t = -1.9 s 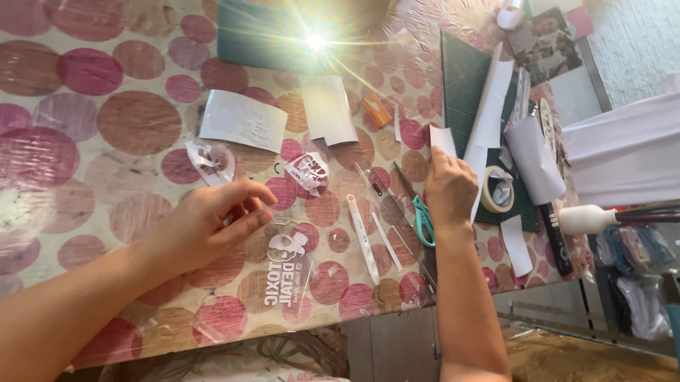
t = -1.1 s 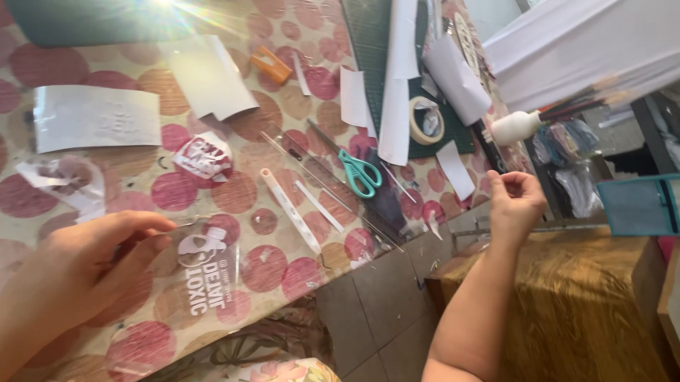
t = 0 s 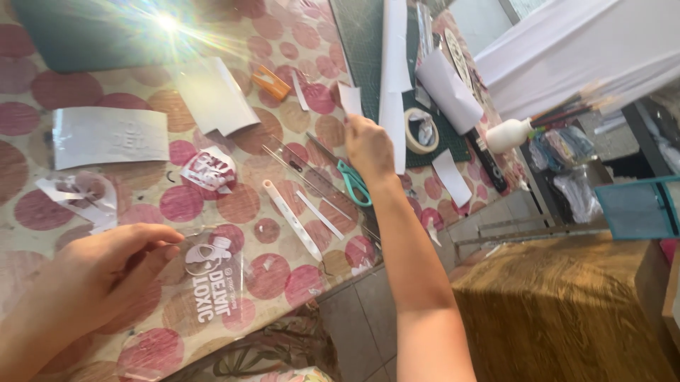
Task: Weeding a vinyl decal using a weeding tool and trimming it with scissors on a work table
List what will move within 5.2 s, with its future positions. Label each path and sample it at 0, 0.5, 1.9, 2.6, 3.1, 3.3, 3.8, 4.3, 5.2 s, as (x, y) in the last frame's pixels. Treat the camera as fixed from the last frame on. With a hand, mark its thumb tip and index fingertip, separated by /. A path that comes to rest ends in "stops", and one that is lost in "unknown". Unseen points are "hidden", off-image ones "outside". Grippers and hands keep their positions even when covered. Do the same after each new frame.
clear transfer film with white TOXIC DETAIL skull decal: (210, 276) (209, 286) (201, 293) stops
small curled backing sheet with TOXIC DETAIL lettering: (351, 102) (320, 147) (220, 241) (219, 253) (225, 259) (226, 263) (247, 227) (334, 92) (331, 102)
white vinyl scrap with skull cutout: (83, 198) (83, 198) (83, 198) (83, 198) (83, 198) (83, 198) (83, 198) (117, 226) (113, 195)
white vinyl scrap with letter cutouts: (209, 170) (209, 170) (209, 170) (209, 170) (209, 170) (209, 170) (209, 170) (209, 170) (142, 203)
left hand: (165, 255)/(176, 243) (167, 257)/(178, 248) (192, 264)/(199, 235) (187, 267)/(200, 246) (187, 272)/(203, 252) (190, 274)/(204, 254) (184, 265)/(196, 231) (118, 208)/(108, 189) (119, 204)/(98, 188)
right hand: (349, 124)/(349, 129) (355, 156)/(350, 158) (272, 190)/(258, 180) (249, 135)/(250, 102) (257, 127)/(252, 116) (250, 149)/(245, 137) (286, 190)/(272, 184) (333, 114)/(335, 96) (143, 228)/(123, 153)

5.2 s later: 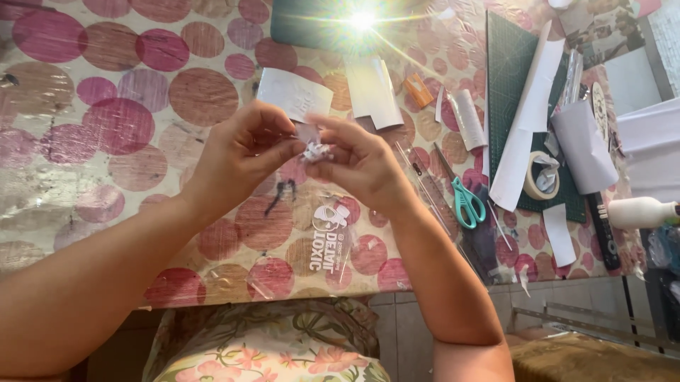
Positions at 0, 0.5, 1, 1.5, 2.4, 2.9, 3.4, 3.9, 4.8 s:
clear transfer film with white TOXIC DETAIL skull decal: (330, 239) (330, 239) (323, 245) (319, 242) (323, 230) (341, 222) (351, 221) stops
white vinyl scrap with skull cutout: (309, 138) (481, 204) (551, 285) (537, 274) (546, 272) stops
white vinyl scrap with letter cutouts: (317, 153) (490, 207) (556, 286) (540, 276) (549, 273) stops
left hand: (300, 148)/(293, 131) (307, 162)/(306, 144) (322, 223)/(324, 177) (309, 225)/(330, 196) (312, 200)/(325, 180) (322, 182)/(326, 178) (319, 194)/(322, 193) (320, 193)/(322, 195) (318, 198)/(322, 200)
right hand: (306, 173)/(316, 110) (472, 200)/(496, 196) (561, 282)/(576, 295) (530, 274)/(539, 269) (535, 264)/(547, 268) (371, 246)/(373, 247) (396, 240)/(405, 225) stops

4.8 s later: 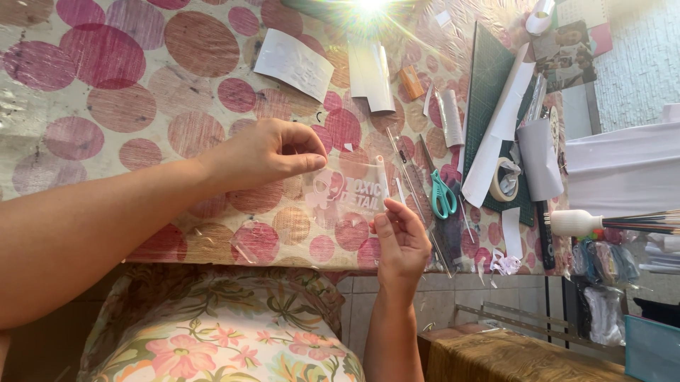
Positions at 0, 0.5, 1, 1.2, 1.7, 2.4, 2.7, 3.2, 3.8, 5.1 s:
clear transfer film with white TOXIC DETAIL skull decal: (348, 192) (352, 190) (307, 198) (311, 199) (311, 197) (311, 197) (311, 197) (317, 212) (327, 215) (327, 215)
wrinkled white backing paper: (509, 178) (509, 178) (509, 178) (509, 178) (509, 178) (509, 178) (510, 178) (427, 184) (324, 136) (332, 132)
left hand: (321, 163)/(323, 167) (320, 163)/(328, 156) (313, 144)/(324, 141) (313, 146)/(320, 140) (299, 139)/(309, 134) (288, 138)/(298, 133) (287, 139)/(299, 133) (323, 167)/(336, 143) (327, 162)/(322, 131) (309, 128)/(311, 130)
right hand: (381, 217)/(391, 202) (378, 220)/(386, 216) (328, 240)/(329, 236) (333, 246)/(331, 244) (525, 212)/(523, 208) (511, 215)/(523, 212) (517, 188)/(517, 182) (423, 176)/(444, 165) (339, 126)/(341, 118) (355, 131)/(361, 120)

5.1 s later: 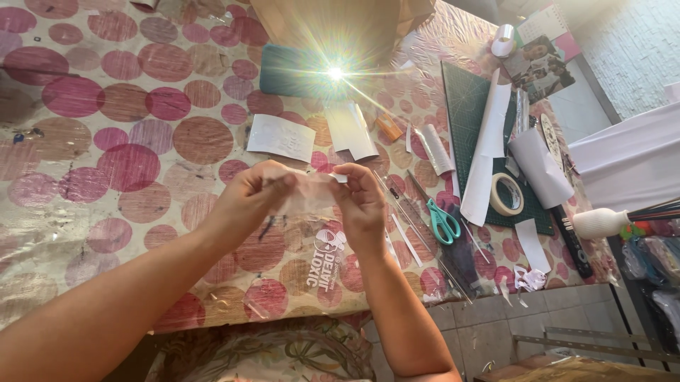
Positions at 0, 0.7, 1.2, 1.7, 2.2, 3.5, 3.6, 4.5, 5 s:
wrinkled white backing paper: (313, 189) (299, 183) (332, 178) (334, 207) (339, 198) (328, 262) (326, 262) stops
left hand: (292, 190)/(295, 191) (271, 154)/(272, 196) (287, 178)/(274, 178) (309, 239)/(311, 243) (311, 215)/(302, 203) (300, 204)/(304, 201) (302, 211)/(307, 206) (308, 290)/(322, 271) (307, 294)/(312, 257)
right hand: (336, 183)/(339, 173) (301, 204)/(316, 165) (329, 189)/(345, 155) (366, 187)/(364, 206) (370, 173)/(366, 203) (353, 235)/(354, 232) (351, 235)/(353, 232) (343, 240)/(350, 235) (331, 278)/(330, 250)

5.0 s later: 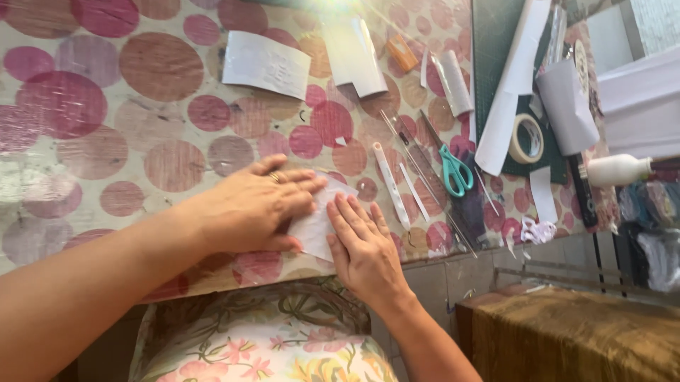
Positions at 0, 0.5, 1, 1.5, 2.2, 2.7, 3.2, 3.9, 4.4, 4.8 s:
clear transfer film with white TOXIC DETAIL skull decal: hidden hidden (357, 222) (326, 215) (319, 211) (321, 214) (330, 211) (336, 212) (335, 213) (335, 218)
wrinkled white backing paper: (320, 221) (326, 217) (354, 222) (326, 216) (318, 212) (320, 214) (329, 210) (334, 211) stops
left hand: (303, 251)/(307, 210) (299, 248)/(310, 204) (325, 223)/(334, 185) (301, 211)/(320, 184) (300, 240)/(299, 206) (305, 216)/(297, 205) (306, 231)/(321, 180) (309, 208)/(323, 187) (312, 208)/(331, 178) (312, 208)/(333, 185)
right hand: (330, 235)/(329, 204) (298, 284)/(312, 228) (379, 224)/(377, 207) (341, 215)/(356, 188) (299, 253)/(321, 192) (328, 224)/(341, 190) (336, 218)/(369, 179) (359, 212)/(378, 193) (362, 211)/(377, 190) (365, 206)/(382, 178)

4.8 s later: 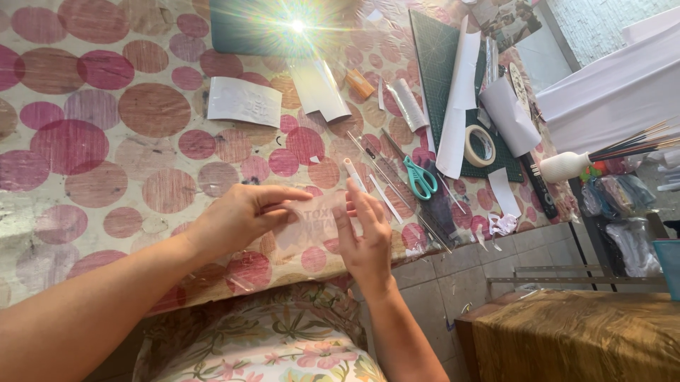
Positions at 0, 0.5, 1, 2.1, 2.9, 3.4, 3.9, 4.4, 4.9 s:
clear transfer film with white TOXIC DETAIL skull decal: (313, 222) (307, 226) (306, 232) (296, 253) (292, 260) (307, 242) (332, 240) (429, 249) (572, 190)
wrinkled white backing paper: (312, 222) (306, 226) (303, 233) (295, 255) (290, 263) (301, 237) (300, 202) (285, 189) (308, 180)
left hand: (293, 217)/(310, 195) (290, 217)/(308, 199) (288, 229)/(308, 212) (297, 210)/(304, 215) (296, 219)/(298, 231) (286, 204)/(287, 217) (267, 170)/(262, 186) (250, 160)/(252, 163) (300, 209)/(308, 183)
right hand: (338, 209)/(350, 183) (334, 210)/(330, 194) (330, 214)/(341, 198) (309, 228)/(318, 206) (302, 236)/(303, 221) (310, 242)/(312, 246) (344, 273)/(342, 275) (470, 246)/(469, 247) (588, 206)/(599, 215)

